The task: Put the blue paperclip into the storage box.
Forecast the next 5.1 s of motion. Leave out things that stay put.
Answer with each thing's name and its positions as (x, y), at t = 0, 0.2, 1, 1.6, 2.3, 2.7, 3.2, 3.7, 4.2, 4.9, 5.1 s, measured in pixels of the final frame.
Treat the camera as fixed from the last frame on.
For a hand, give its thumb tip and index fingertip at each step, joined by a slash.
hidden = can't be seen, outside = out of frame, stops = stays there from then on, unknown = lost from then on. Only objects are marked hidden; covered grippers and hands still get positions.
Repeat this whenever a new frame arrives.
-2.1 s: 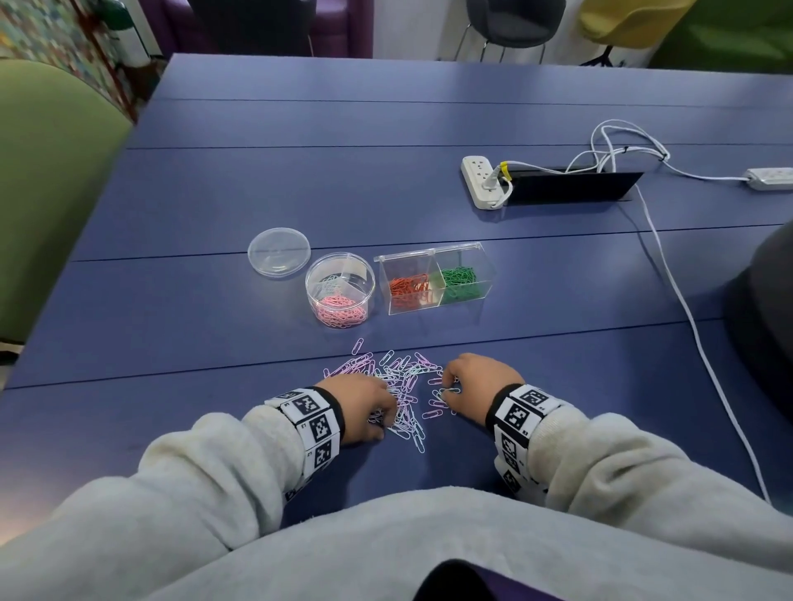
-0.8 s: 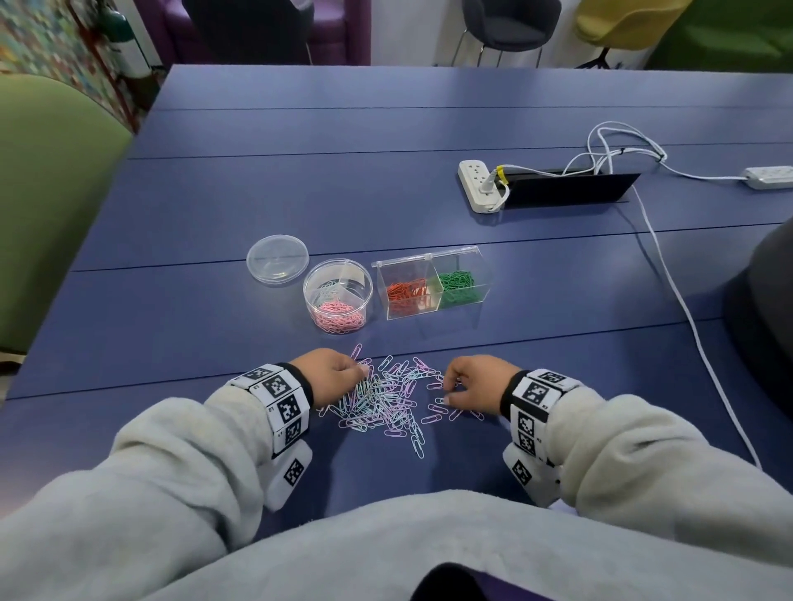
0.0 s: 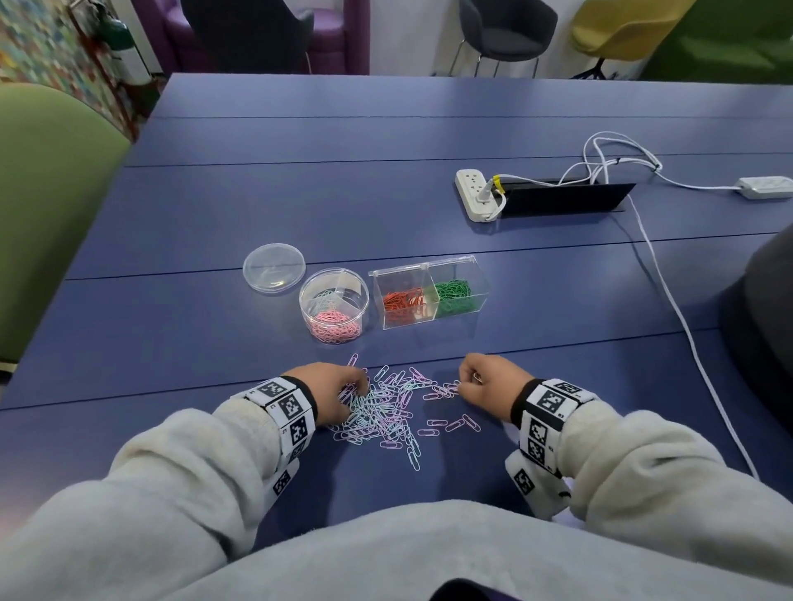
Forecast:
bunch of light blue paperclips: hidden hidden (334, 374) (328, 383) (315, 376) hidden hidden hidden hidden hidden hidden
left hand: (350, 405)/(365, 391) (354, 402)/(360, 394) (363, 388)/(344, 385) (337, 356)/(337, 359) (324, 318)/(338, 363) (349, 375)/(347, 379) (341, 409)/(348, 401) (343, 402)/(348, 391) (343, 400)/(353, 392) (341, 397)/(345, 392) (334, 402)/(351, 393)
right hand: (459, 385)/(466, 387) (466, 381)/(472, 381) (431, 368)/(426, 378) (424, 414)/(420, 412) (441, 359)/(449, 376) (417, 385)/(401, 363) (414, 385)/(413, 382) (419, 369)/(423, 372) (445, 350)/(452, 367) (429, 369)/(427, 377) (428, 367)/(426, 374)

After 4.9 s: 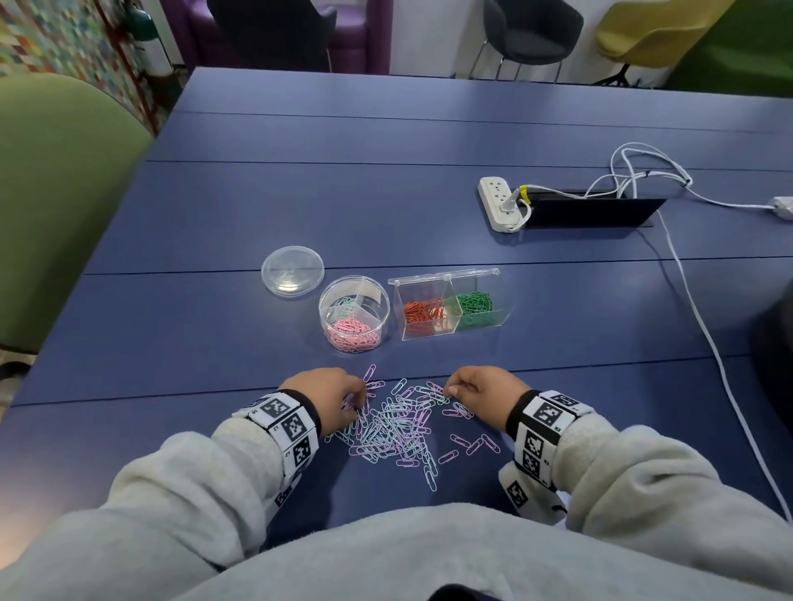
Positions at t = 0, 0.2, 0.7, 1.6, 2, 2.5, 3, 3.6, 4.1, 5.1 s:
bunch of light blue paperclips: hidden hidden hidden hidden (341, 393) (338, 370) (343, 345) (359, 364) hidden hidden
bunch of light blue paperclips: hidden hidden hidden hidden (453, 395) (471, 377) (491, 357) (503, 355) (504, 353) (507, 349)
left hand: (358, 409)/(362, 404) (350, 414)/(367, 406) (336, 439)/(362, 411) (346, 436)/(340, 430) (341, 397)/(331, 404) (332, 360)/(331, 378) (333, 351)/(341, 353) (369, 330)/(366, 352) (370, 382)/(360, 390) (407, 381)/(401, 379)
right hand: (449, 385)/(446, 393) (448, 383)/(445, 390) (446, 389)/(441, 393) (446, 408)/(443, 401) (444, 400)/(441, 398) (444, 391)/(445, 390) (487, 346)/(490, 344) (478, 330)/(486, 352) (449, 378)/(461, 372) (508, 358)/(515, 358)

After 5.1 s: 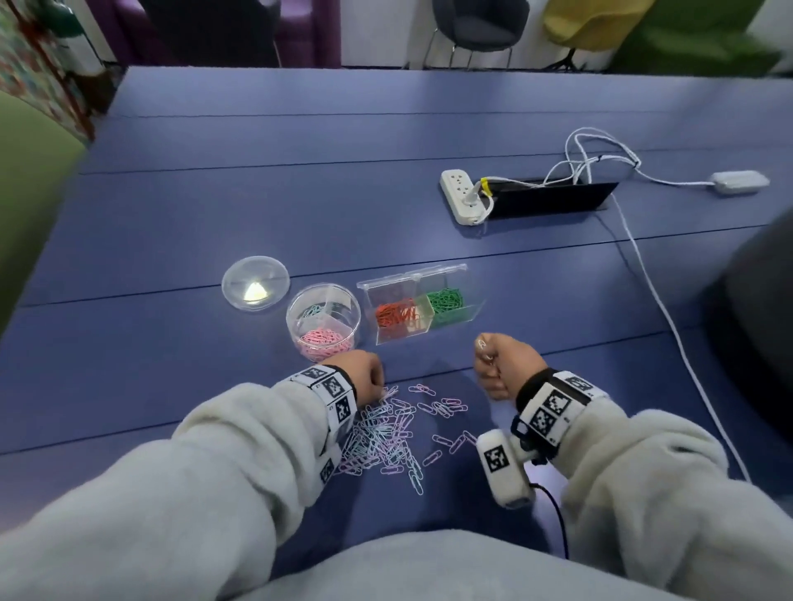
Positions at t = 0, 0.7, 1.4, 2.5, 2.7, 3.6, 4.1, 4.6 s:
bunch of light blue paperclips: hidden hidden hidden hidden hidden (298, 431) (279, 408) (305, 380)
bunch of light blue paperclips: (482, 346) (507, 395) hidden hidden (407, 405) (413, 416) (437, 372) (460, 368)
left hand: (386, 387)/(379, 384) (309, 361)/(320, 355) (306, 455)/(268, 459) (276, 416)/(283, 418) (281, 421)/(293, 432) (314, 436)/(303, 443) (280, 381)/(279, 397) (302, 362)/(307, 375)
right hand: (483, 354)/(490, 354) (486, 369)/(469, 374) (383, 436)/(380, 406) (398, 430)/(389, 424) (401, 410)/(400, 416) (408, 426)/(408, 425) (437, 365)/(438, 376) (439, 333)/(436, 356)

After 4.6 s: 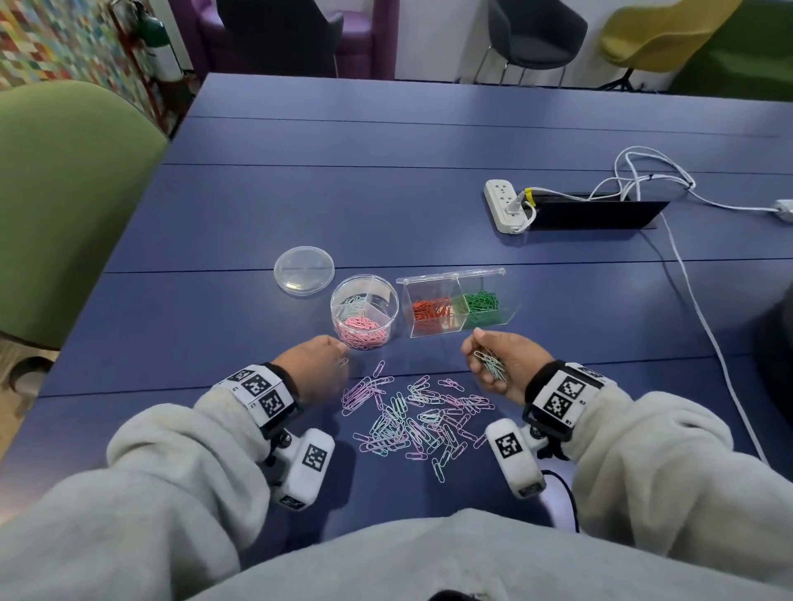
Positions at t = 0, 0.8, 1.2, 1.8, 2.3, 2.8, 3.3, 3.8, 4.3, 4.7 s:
bunch of light blue paperclips: (491, 364) (455, 382) (438, 391) hidden hidden hidden hidden hidden hidden hidden
left hand: (341, 344)/(345, 356) (381, 371)/(362, 368) (350, 383)/(337, 381) (344, 289)/(343, 293) (358, 282)/(368, 274) (351, 282)/(361, 261) (319, 283)/(330, 275) (327, 368)/(333, 361) (357, 414)/(374, 402) (358, 414)/(361, 405)
right hand: (473, 330)/(468, 351) (424, 419)/(419, 410) (427, 402)/(428, 403) (383, 294)/(393, 296) (374, 277)/(379, 272) (355, 279)/(362, 280) (356, 274)/(355, 267) (433, 330)/(423, 331) (420, 405)/(410, 407) (389, 404)/(400, 389)

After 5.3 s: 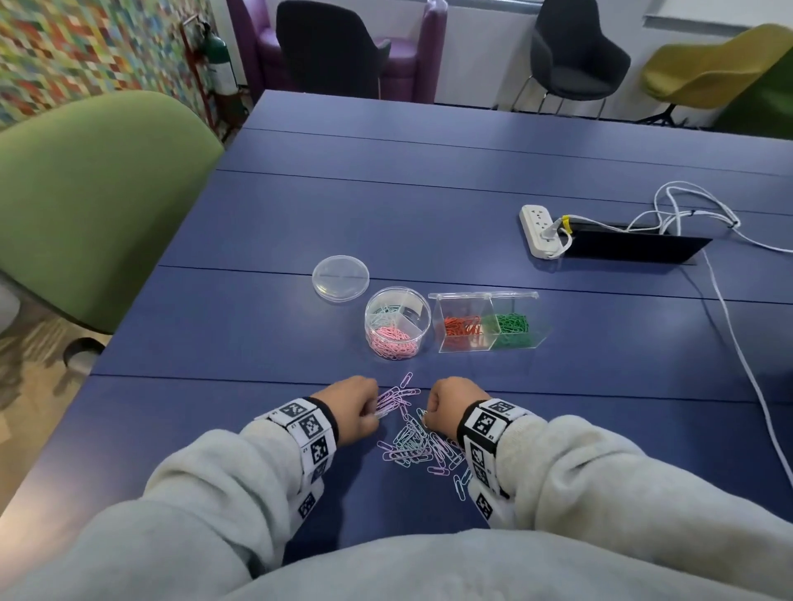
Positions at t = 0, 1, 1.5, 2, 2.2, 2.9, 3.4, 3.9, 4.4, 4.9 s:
left hand: (371, 414)/(369, 414) (408, 435)/(400, 425) (398, 432)/(399, 431) (386, 401)/(390, 400) (390, 390)/(407, 388) (402, 384)/(381, 410) (388, 446)/(401, 437) (404, 449)/(414, 435) (414, 463)/(424, 444) (414, 484)/(395, 466)
right hand: (427, 412)/(435, 411) (466, 391)/(456, 397) (437, 414)/(435, 415) (479, 393)/(461, 389) (490, 398)/(474, 394) (425, 418)/(422, 412) (418, 424)/(417, 419) (434, 426)/(437, 431) (481, 418)/(489, 418) (484, 422)/(494, 419)

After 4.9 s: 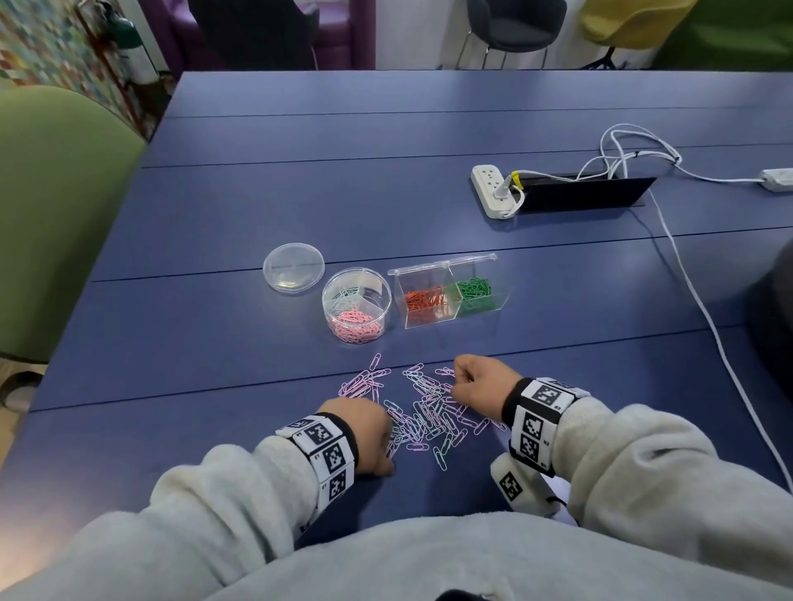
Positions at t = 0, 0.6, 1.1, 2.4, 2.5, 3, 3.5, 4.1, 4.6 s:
left hand: (394, 463)/(373, 448) (385, 443)/(379, 435) (329, 421)/(324, 423) (331, 407)/(332, 412) (327, 406)/(332, 408) (327, 410)/(353, 400) (396, 458)/(382, 440) (364, 411)/(358, 412) (377, 400)/(355, 403)
right hand: (456, 390)/(465, 386) (467, 381)/(464, 379) (463, 389)/(459, 410) (454, 382)/(437, 380) (453, 380)/(425, 382) (417, 423)/(428, 412) (413, 422)/(418, 422) (436, 391)/(420, 399) (436, 430)/(432, 437)

